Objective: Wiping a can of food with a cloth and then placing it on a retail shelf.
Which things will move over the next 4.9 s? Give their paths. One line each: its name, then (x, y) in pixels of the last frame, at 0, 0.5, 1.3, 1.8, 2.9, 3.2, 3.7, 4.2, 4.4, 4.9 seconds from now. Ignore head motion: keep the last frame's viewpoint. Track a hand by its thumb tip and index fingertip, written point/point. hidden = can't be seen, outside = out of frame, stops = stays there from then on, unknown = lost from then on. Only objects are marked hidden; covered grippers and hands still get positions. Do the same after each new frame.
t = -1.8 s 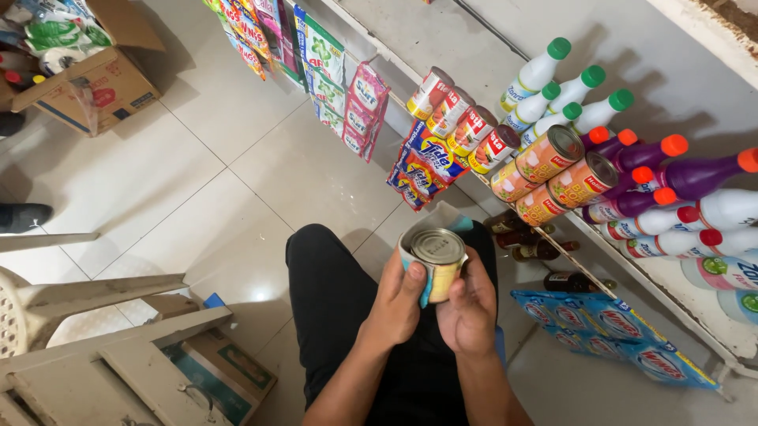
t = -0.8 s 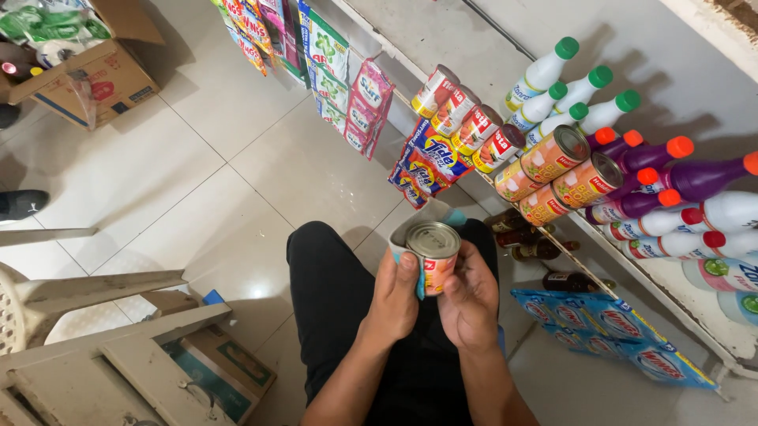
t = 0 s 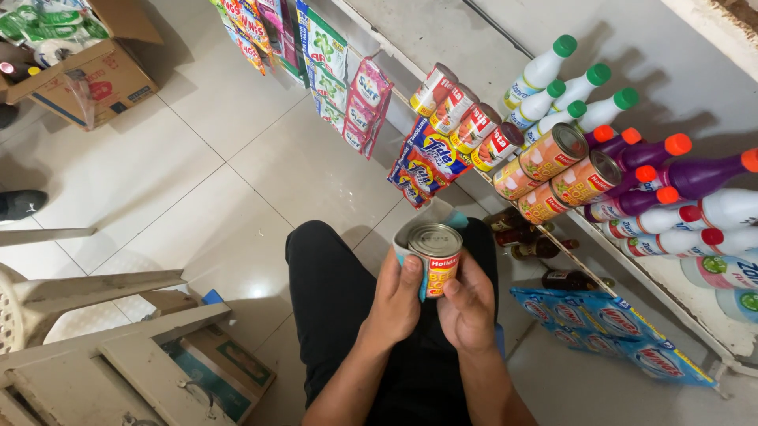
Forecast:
small orange and yellow food can: (435, 257) (434, 250) (449, 268) (470, 250) (473, 257) (472, 253) (474, 255) (468, 251) stops
grey and teal cloth: (415, 230) (415, 225) (429, 238) (427, 238) (429, 246) (428, 245) (425, 247) (423, 243) (420, 241) (414, 241)
left hand: (413, 260)/(432, 233) (412, 262)/(431, 228) (409, 240)/(439, 278) (404, 247)/(435, 285) (420, 257)/(428, 303) (418, 256)/(425, 301) (414, 253)/(421, 300) (411, 248)/(422, 297) (409, 247)/(422, 297) (403, 244)/(416, 295)
right hand: (448, 284)/(435, 245) (433, 291)/(439, 241) (429, 293)/(448, 246) (430, 268)/(477, 234) (442, 272)/(490, 237) (444, 265)/(489, 234) (443, 270)/(489, 236) (436, 262)/(484, 228) (436, 260)/(484, 226) (430, 262)/(478, 227)

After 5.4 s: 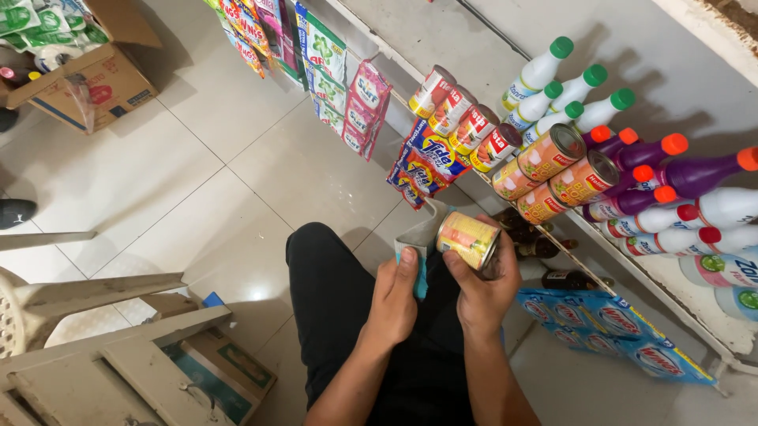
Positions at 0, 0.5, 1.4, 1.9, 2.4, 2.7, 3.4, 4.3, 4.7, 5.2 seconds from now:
small orange and yellow food can: (469, 241) (471, 244) (465, 262) (453, 275) (459, 274) (463, 256) (456, 225) (467, 219) (463, 226) (447, 221)
grey and teal cloth: (418, 239) (420, 240) (416, 243) (435, 252) (442, 251) (428, 251) (406, 255) (400, 237) (436, 218) (419, 221)
left hand: (407, 241)/(419, 292) (408, 241)/(419, 291) (396, 252)/(424, 275) (428, 264)/(457, 241) (423, 261)/(455, 251) (415, 261)/(455, 230) (380, 250)/(433, 269) (375, 229)/(409, 247) (433, 229)/(450, 206) (420, 234)/(434, 208)
right hand: (438, 252)/(481, 219) (441, 256)/(486, 222) (438, 276)/(488, 236) (430, 284)/(458, 248) (434, 283)/(465, 250) (445, 271)/(482, 236) (436, 246)/(473, 208) (482, 219)/(478, 202) (458, 237)/(466, 205) (433, 244)/(455, 208)

